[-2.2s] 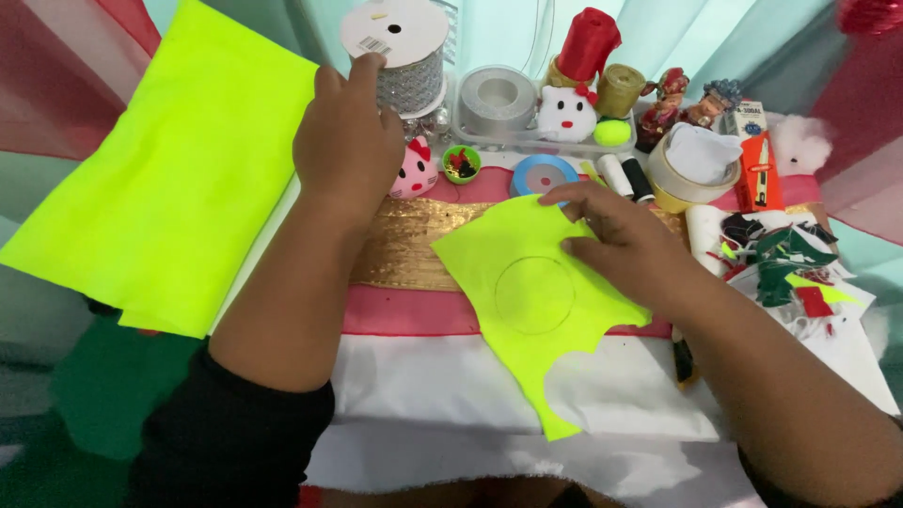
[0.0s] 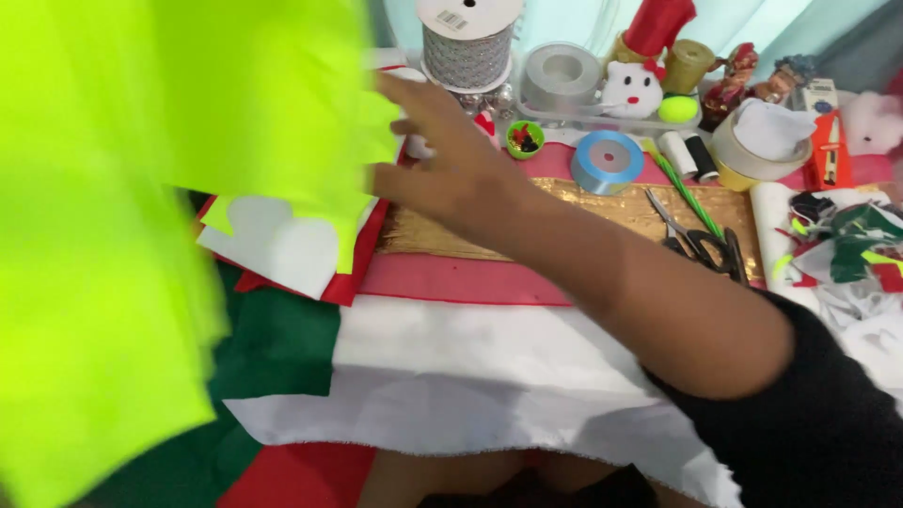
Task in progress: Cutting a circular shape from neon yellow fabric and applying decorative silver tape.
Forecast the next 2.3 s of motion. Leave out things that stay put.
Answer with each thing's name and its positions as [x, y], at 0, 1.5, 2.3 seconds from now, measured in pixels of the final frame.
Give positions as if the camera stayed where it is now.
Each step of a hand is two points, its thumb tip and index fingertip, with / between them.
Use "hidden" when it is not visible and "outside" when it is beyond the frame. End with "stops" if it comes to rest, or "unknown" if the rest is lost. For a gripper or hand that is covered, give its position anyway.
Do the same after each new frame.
large neon yellow fabric sheet: hidden [537, 294] [592, 340]
black-handled scissors: [687, 237] hidden [720, 335]
right hand: [365, 173]/[370, 80] [678, 283]/[690, 218] [653, 355]/[721, 294]

